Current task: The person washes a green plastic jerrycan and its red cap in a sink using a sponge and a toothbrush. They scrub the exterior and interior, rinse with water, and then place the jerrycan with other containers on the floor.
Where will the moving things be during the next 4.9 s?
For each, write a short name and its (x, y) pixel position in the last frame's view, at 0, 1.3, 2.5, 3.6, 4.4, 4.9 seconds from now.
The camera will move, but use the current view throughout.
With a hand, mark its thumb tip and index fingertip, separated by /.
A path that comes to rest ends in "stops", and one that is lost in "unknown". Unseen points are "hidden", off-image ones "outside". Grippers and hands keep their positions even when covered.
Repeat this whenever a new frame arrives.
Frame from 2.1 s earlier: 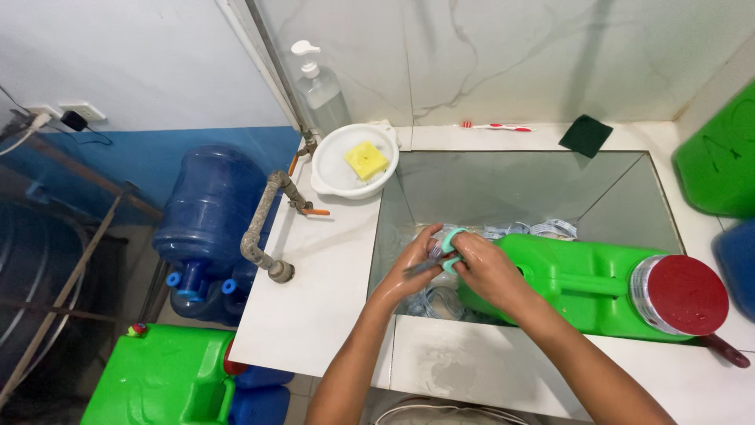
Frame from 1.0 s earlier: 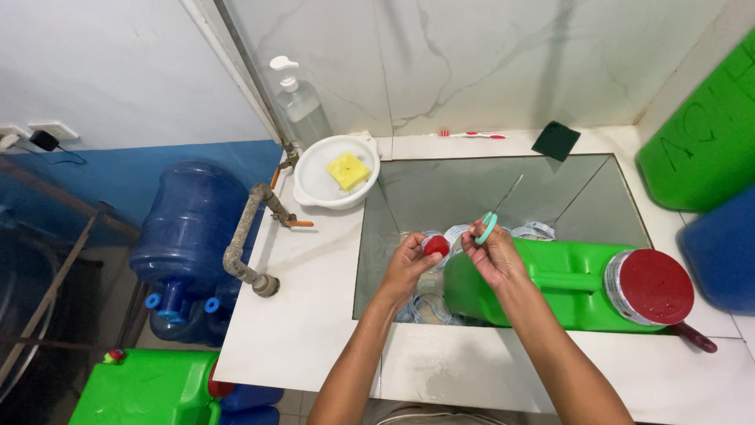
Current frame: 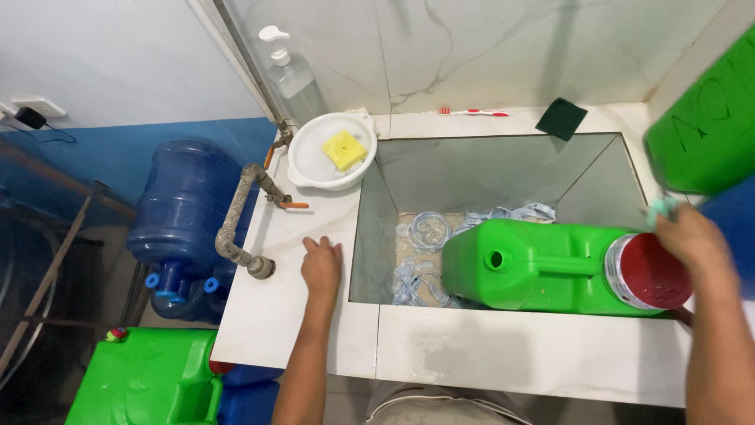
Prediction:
green plastic jerrycan: (549, 267) (406, 273) (423, 267) stops
large red cap: (652, 273) (468, 271) (469, 266) (435, 237) (411, 229) (428, 195)
teal-handled scissors: (661, 209) (476, 168) (513, 256) (468, 273) (405, 201) (456, 122)
white printed plastic cap seal: (613, 272) (496, 271) hidden (419, 213) (408, 207) (421, 202)
left hand: (339, 245)/(328, 247) (456, 264)/(441, 240) (450, 269)/(442, 238) (428, 224)/(424, 207) (417, 224)/(418, 200) (424, 214)/(417, 192)
right hand: (654, 217)/(663, 214) (469, 172)/(457, 177) (492, 256)/(498, 236) (472, 253)/(456, 287) (436, 223)/(435, 206) (456, 160)/(459, 152)

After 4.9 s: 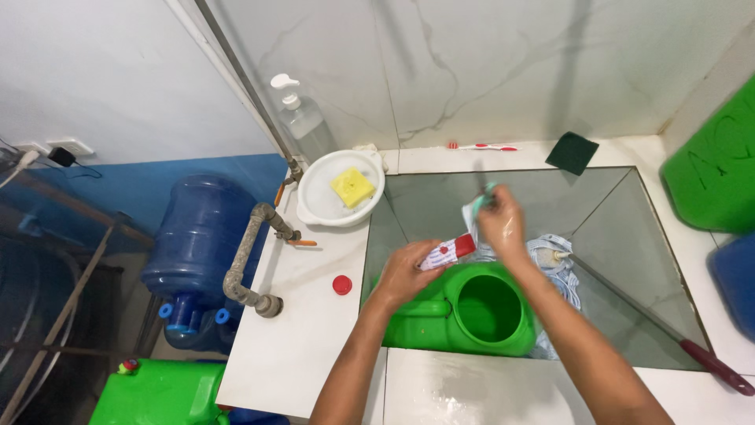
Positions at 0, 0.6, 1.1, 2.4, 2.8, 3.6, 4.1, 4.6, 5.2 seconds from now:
large red cap: (449, 251) (394, 227) (401, 250) (429, 195) (445, 203) (432, 221) (416, 222) (385, 234) (320, 276)
teal-handled scissors: (483, 196) (504, 183) (446, 151) stops
yellow and green sponge: (353, 188) (353, 188) (353, 188) (445, 203) (427, 199) (474, 200) (419, 232) (401, 218) (358, 192)
white printed plastic cap seal: (441, 253) (502, 224) hidden hidden hidden hidden hidden hidden hidden
left hand: (444, 265)/(437, 241) (390, 243)/(386, 231) (392, 247)/(400, 238) (415, 188)/(442, 184) (418, 189)/(445, 187) (394, 197)/(417, 196) (396, 204)/(428, 202) (376, 224)/(398, 213) (391, 291)/(376, 257)
right hand: (478, 205)/(481, 198) (512, 202)/(519, 201) (425, 156)/(421, 148) (453, 206)/(458, 191) (431, 209)/(437, 191) (461, 188)/(457, 191) (423, 246)/(423, 232) (404, 227)/(398, 217) (360, 199)/(360, 178)

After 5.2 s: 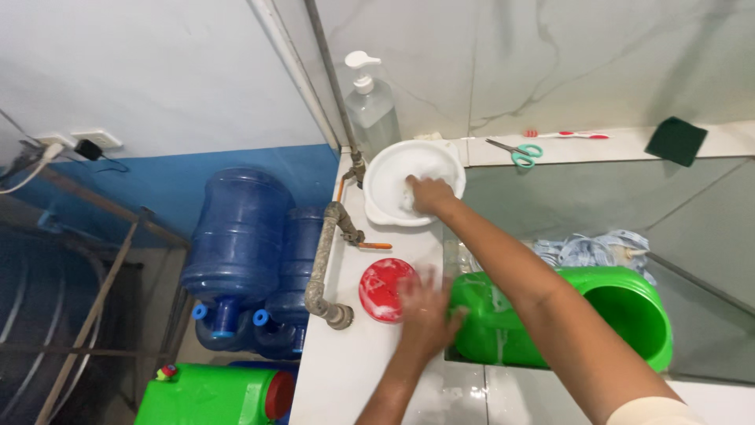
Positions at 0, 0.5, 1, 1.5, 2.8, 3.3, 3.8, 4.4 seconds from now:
green plastic jerrycan: (549, 316) (580, 294) (628, 287) (594, 267) (550, 267) (533, 278) stops
yellow and green sponge: (409, 196) (596, 220) (612, 208) (590, 216) (560, 323) (550, 342) (555, 317) (497, 291)
left hand: (464, 310)/(447, 273) (558, 291)/(540, 277) (598, 286)/(576, 272) (560, 248)/(533, 254) (478, 255)/(463, 263) (454, 269)/(438, 280) stops
right hand: (413, 203)/(410, 180) (595, 240)/(594, 223) (613, 213)/(609, 207) (582, 232)/(581, 214) (564, 329)/(553, 319) (555, 341)/(545, 326) (550, 337)/(549, 306) (504, 311)/(498, 291)

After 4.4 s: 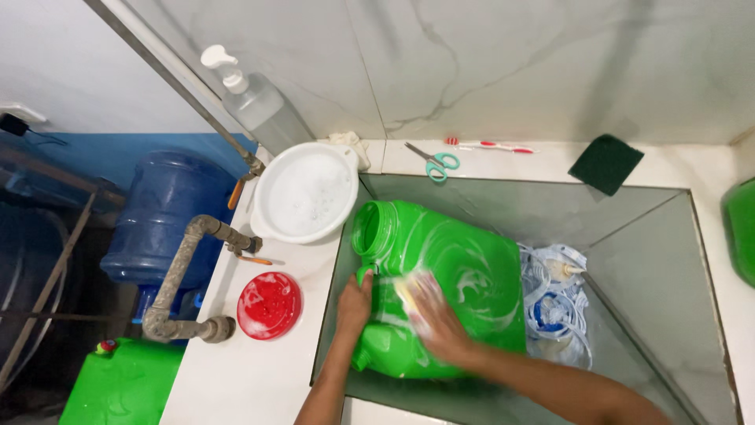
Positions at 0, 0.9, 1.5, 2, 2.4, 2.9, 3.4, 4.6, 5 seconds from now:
green plastic jerrycan: (441, 288) (472, 290) (453, 287) (452, 303) (450, 301) (447, 302) (440, 299) (460, 271) (469, 286)
yellow and green sponge: (412, 295) (528, 215) (521, 222) (429, 242) (514, 230) (501, 236) (467, 263) (476, 266) (524, 196)
left hand: (369, 273)/(359, 281) (434, 272)/(422, 274) (433, 249)/(422, 225) (436, 270)/(425, 250) (447, 290)/(434, 272) (428, 292)/(419, 274) (384, 250)/(381, 257) (434, 219)/(416, 197) (458, 267)/(425, 266)
right hand: (415, 317)/(412, 296) (527, 217)/(518, 224) (515, 237)/(522, 218) (421, 240)/(430, 236) (524, 218)/(509, 217) (506, 238)/(502, 227) (463, 278)/(468, 253) (476, 297)/(472, 259) (528, 208)/(523, 196)

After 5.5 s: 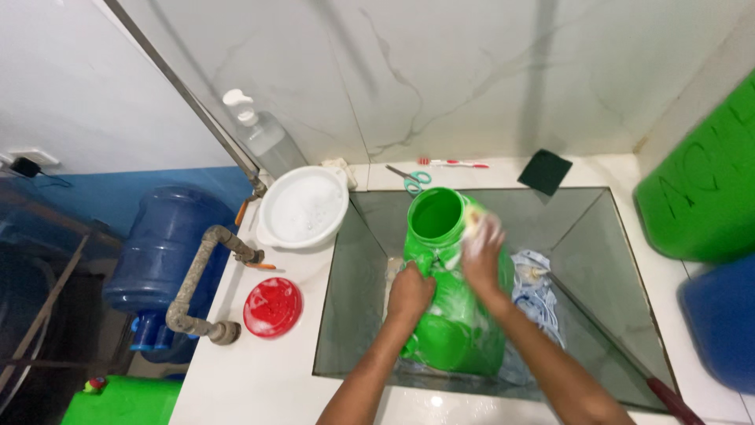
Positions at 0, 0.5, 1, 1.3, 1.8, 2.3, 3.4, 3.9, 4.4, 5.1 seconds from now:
green plastic jerrycan: (454, 289) (463, 293) (462, 276) (459, 269) (460, 264) (457, 284) (473, 276) (485, 290) (460, 276) (447, 270)
yellow and green sponge: (477, 223) (465, 216) (529, 198) (526, 196) (515, 186) (469, 234) hidden hidden (355, 189) (325, 195)
left hand: (427, 280)/(415, 275) (437, 287)/(427, 279) (293, 191)/(295, 196) (271, 188)/(269, 188) (361, 195)/(354, 193) (441, 252)/(426, 241) (457, 264)/(456, 255) (482, 283)/(482, 276) (455, 257)/(449, 243) (426, 245)/(412, 241)
right hand: (464, 243)/(478, 223) (478, 228)/(467, 217) (529, 213)/(532, 193) (525, 214)/(536, 192) (518, 198)/(521, 175) (465, 246)/(476, 221) (523, 314)/(541, 283) (532, 194)/(510, 214) (363, 187)/(367, 179) (436, 182)/(433, 189)

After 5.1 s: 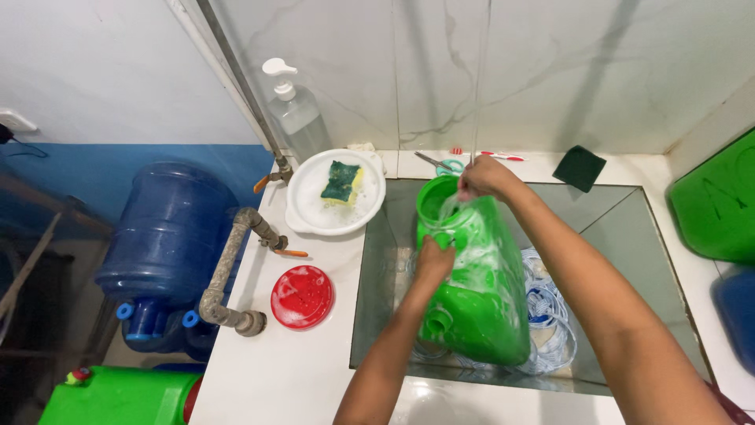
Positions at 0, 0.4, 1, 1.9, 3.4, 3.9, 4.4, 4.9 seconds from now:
green plastic jerrycan: (472, 274) (468, 284) (475, 275) (506, 262) (499, 255) (487, 265) (483, 265) (502, 268)
red and white toothbrush: (493, 155) (493, 155) (493, 155) (493, 155) (493, 155) (499, 137) (547, 189) (594, 203)
left hand: (451, 247)/(433, 241) (433, 268)/(424, 259) (443, 250)/(432, 243) (489, 218)/(493, 199) (479, 213)/(467, 199) (454, 244)/(443, 233) (457, 235)/(439, 237) (505, 249)/(489, 240)
right hand: (465, 181)/(462, 189) (461, 177)/(457, 184) (463, 172)/(461, 188) (468, 179)/(464, 189) (456, 178)/(448, 182) (495, 153)/(498, 150) (541, 218)/(534, 201) (574, 232)/(572, 220)

